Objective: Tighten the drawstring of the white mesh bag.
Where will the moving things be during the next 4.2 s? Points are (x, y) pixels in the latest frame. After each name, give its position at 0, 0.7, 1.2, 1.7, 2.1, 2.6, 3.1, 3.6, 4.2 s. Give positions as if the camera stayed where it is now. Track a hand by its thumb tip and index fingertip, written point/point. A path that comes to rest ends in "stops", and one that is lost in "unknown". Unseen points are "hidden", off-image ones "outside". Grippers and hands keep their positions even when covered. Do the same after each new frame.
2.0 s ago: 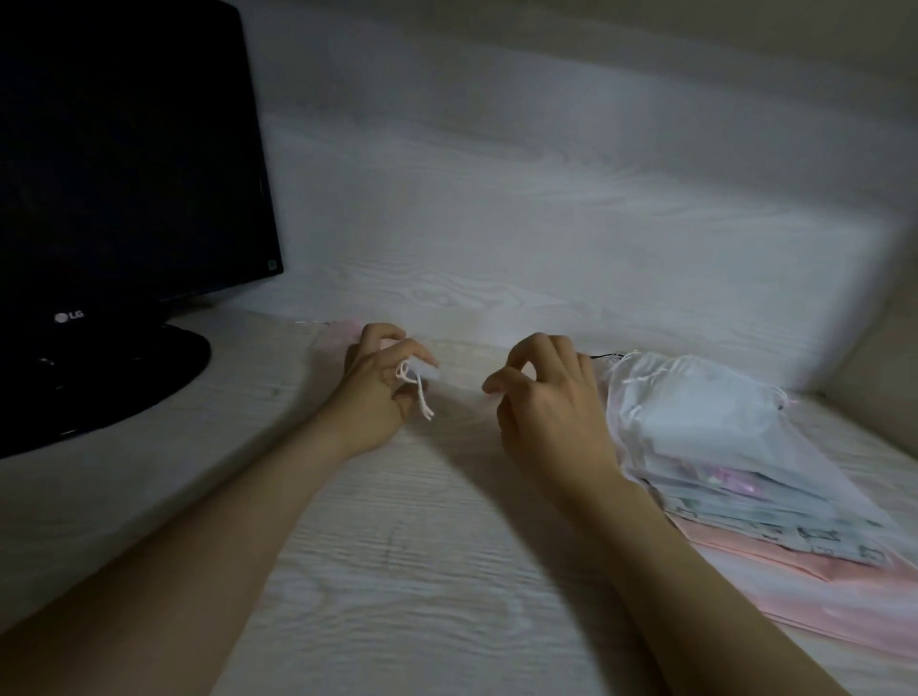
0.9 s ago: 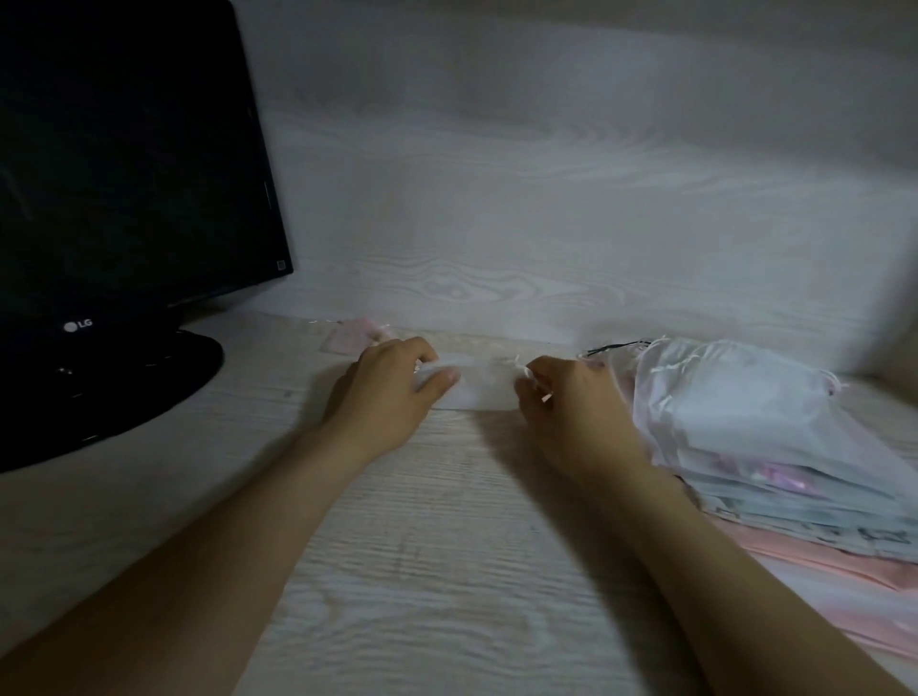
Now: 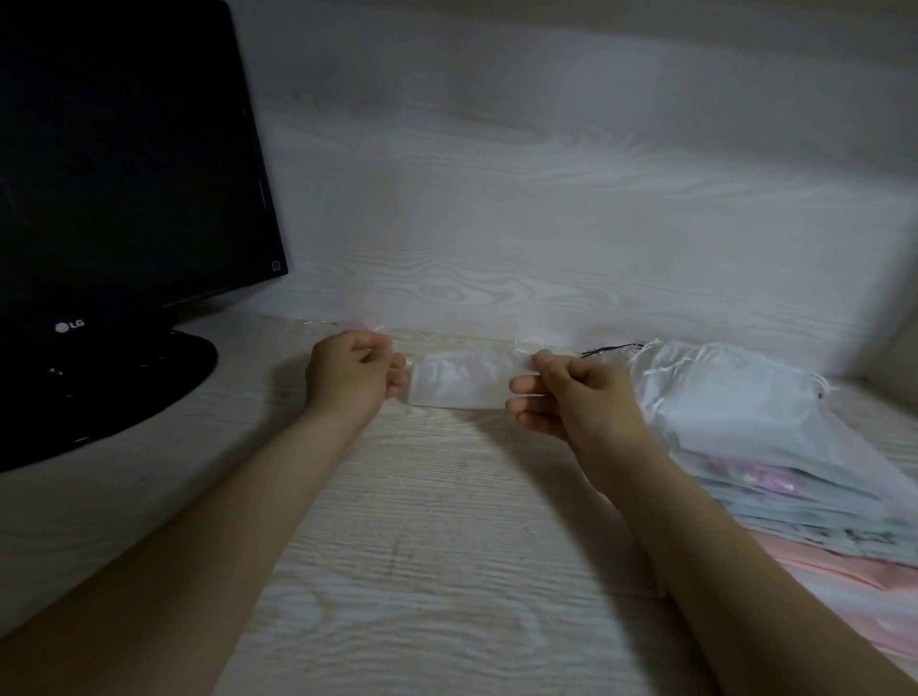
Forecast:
white mesh drawstring bag with green contents: (462, 379) (489, 374) (476, 386) (464, 385) (466, 393) (477, 391) (485, 394) (501, 385) (491, 408)
left hand: (380, 351)/(393, 349) (362, 356)/(366, 323) (416, 363)/(431, 366) (402, 342)/(366, 380) (397, 356)/(408, 372) (415, 346)/(438, 342) (491, 422)/(490, 364) (488, 399)/(489, 340) (454, 357)/(457, 327)
right hand: (542, 356)/(525, 370) (599, 354)/(593, 334) (544, 369)/(535, 370) (541, 367)/(557, 394) (524, 390)/(537, 408) (537, 362)/(527, 362) (522, 365)/(496, 356) (510, 392)/(492, 410) (538, 389)/(513, 400)

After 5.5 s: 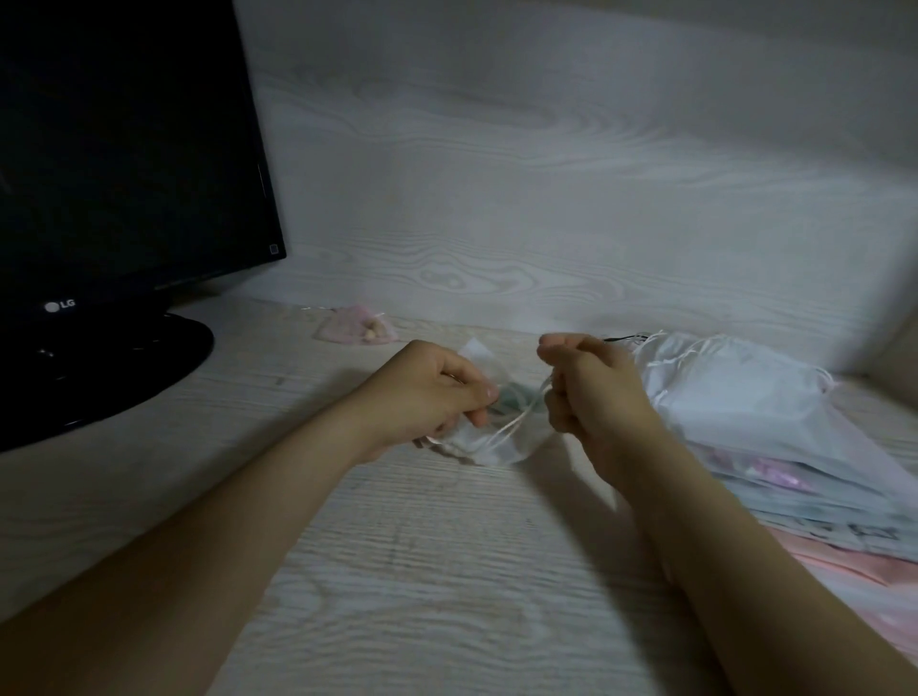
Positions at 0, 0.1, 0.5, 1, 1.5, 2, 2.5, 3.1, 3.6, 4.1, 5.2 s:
white mesh drawstring bag with green contents: (501, 409) (502, 409) (500, 405) (482, 396) (470, 400) (474, 380) (489, 380) (466, 381) (481, 381) (490, 373) (483, 377)
left hand: (492, 390)/(491, 403) (491, 399)/(491, 408) (499, 401)/(500, 420) (488, 382)/(499, 399) (477, 388)/(476, 397) (457, 366)/(480, 367) (498, 378)/(490, 391) (433, 304)/(417, 334) (454, 383)/(459, 351) (467, 377)/(451, 383) (477, 367)/(456, 393)
right hand: (548, 351)/(541, 348) (553, 341)/(555, 328) (529, 342)/(528, 313) (487, 389)/(502, 350) (476, 391)/(483, 384) (483, 369)/(481, 391) (505, 346)/(496, 370) (509, 372)/(491, 379) (560, 365)/(534, 360) (547, 376)/(539, 391) (492, 368)/(507, 388)

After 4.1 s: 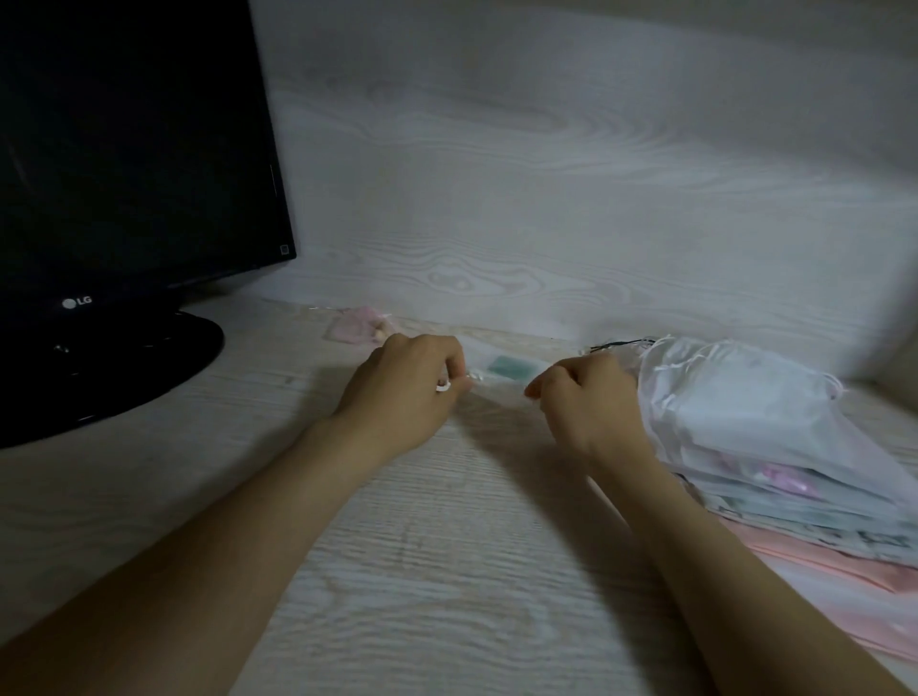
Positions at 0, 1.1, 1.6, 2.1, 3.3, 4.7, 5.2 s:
left hand: (475, 378)/(458, 384) (485, 369)/(463, 394) (473, 353)/(461, 383) (481, 345)/(472, 369) (485, 364)/(491, 384) (496, 402)/(496, 416) (482, 376)/(489, 388)
right hand: (555, 379)/(546, 393) (500, 369)/(515, 390) (518, 369)/(528, 387) (495, 375)/(504, 397) (487, 370)/(488, 388) (538, 336)/(527, 317) (498, 376)/(493, 379)

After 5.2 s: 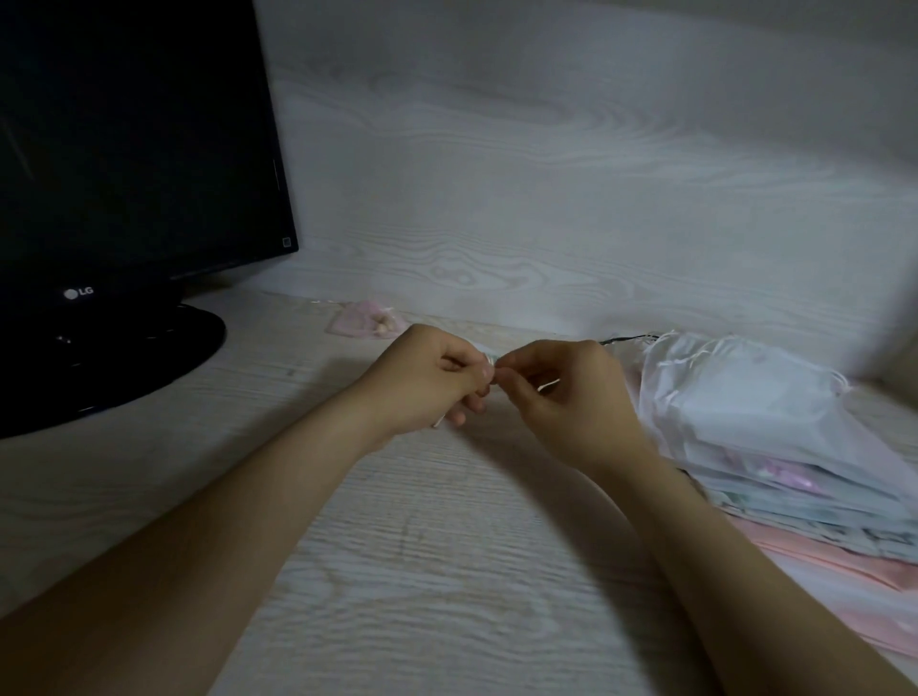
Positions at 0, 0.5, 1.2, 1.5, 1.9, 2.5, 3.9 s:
white mesh drawstring bag with green contents: (495, 377) (500, 373) (493, 395) (488, 400) (489, 385) (492, 383) (503, 389)
left hand: (484, 370)/(492, 382) (490, 364)/(498, 371) (490, 384)/(513, 382) (491, 397)/(499, 388) (497, 389)/(494, 356) (492, 373)/(493, 356) (493, 369)/(494, 376)
right hand: (501, 370)/(495, 373) (488, 383)/(492, 358) (513, 375)/(497, 374) (516, 384)/(503, 384) (506, 389)/(494, 394) (524, 384)/(523, 394) (511, 381)/(506, 392)

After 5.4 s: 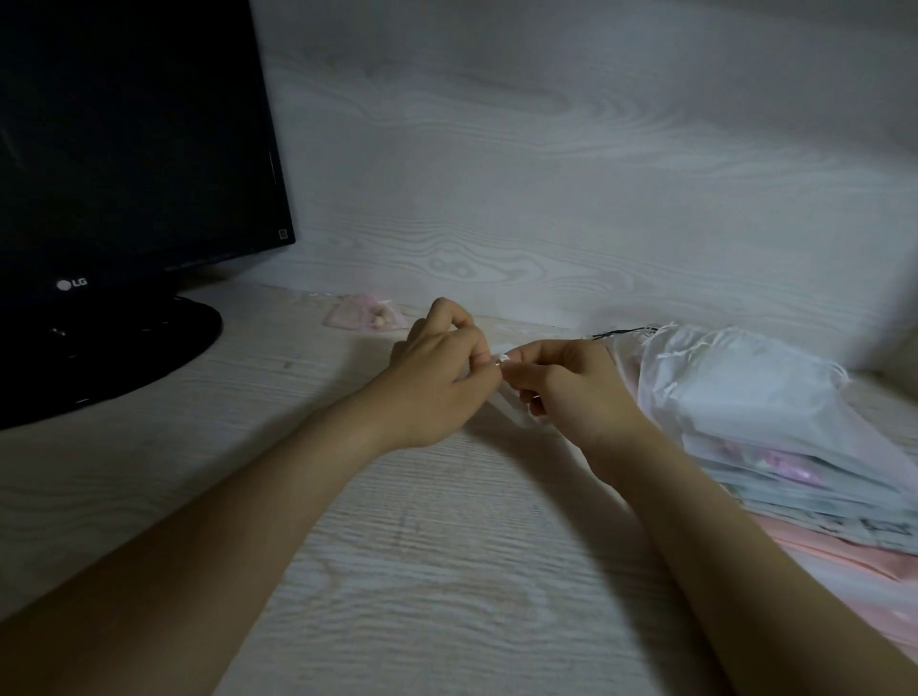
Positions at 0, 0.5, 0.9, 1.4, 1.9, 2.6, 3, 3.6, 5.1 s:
white mesh drawstring bag with green contents: (509, 385) (500, 383) (501, 385) (501, 381) (500, 383) (498, 387) (497, 382) (500, 382) (419, 303)
left hand: (497, 367)/(481, 384) (466, 313)/(466, 343) (467, 334)/(459, 382) (474, 330)/(477, 364) (482, 331)/(478, 368) (432, 329)/(419, 351) (428, 321)/(419, 359) (421, 342)/(422, 334) (367, 311)/(342, 305)
right hand: (505, 369)/(501, 377) (514, 362)/(510, 371) (511, 361)/(506, 368) (510, 362)/(503, 370) (506, 369)/(500, 374) (520, 375)/(513, 364) (537, 379)/(527, 389) (553, 386)/(542, 390) (469, 288)/(475, 286)

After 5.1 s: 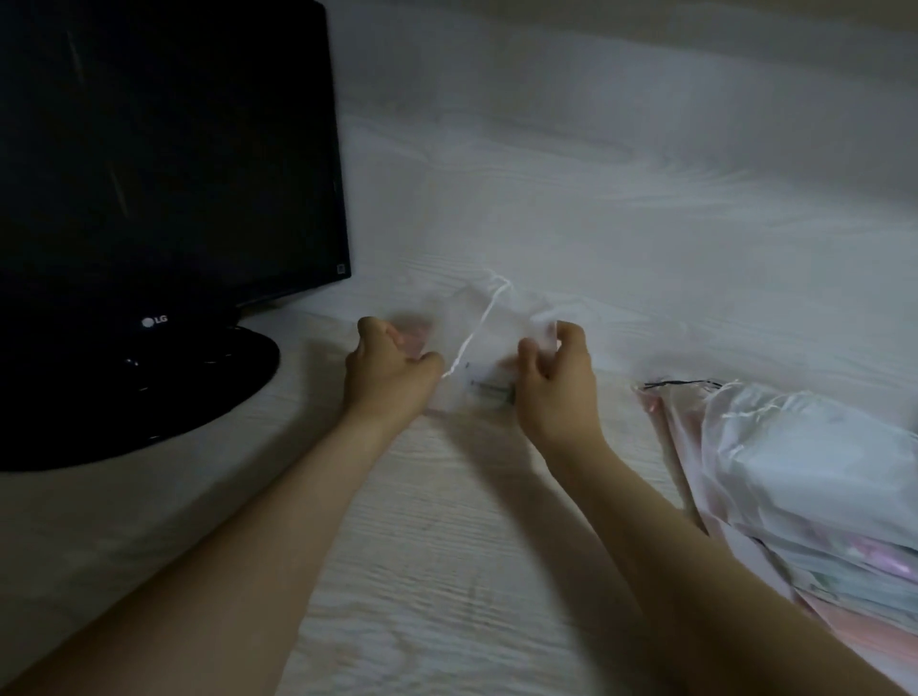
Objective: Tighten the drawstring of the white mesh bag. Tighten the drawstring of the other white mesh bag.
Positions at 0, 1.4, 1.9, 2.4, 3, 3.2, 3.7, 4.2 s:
white mesh drawstring bag with green contents: (476, 349) (403, 350) stops
white mesh drawstring bag: (829, 448) (829, 448) (840, 456) (835, 461) (794, 439) (795, 437) (730, 374) (585, 394)
left hand: (425, 354)/(401, 347) (516, 419)/(527, 412) (614, 475)/(601, 466) (615, 473)/(605, 462) (596, 468)/(612, 480) (599, 467)/(612, 480) (593, 448)/(608, 428) (524, 418)/(550, 341)
right hand: (532, 339)/(537, 336) (552, 381)/(549, 387) (692, 433)/(726, 420) (707, 418)/(726, 440) (719, 444)/(731, 438) (716, 442)/(725, 440) (705, 428)/(665, 361) (598, 435)/(600, 424)

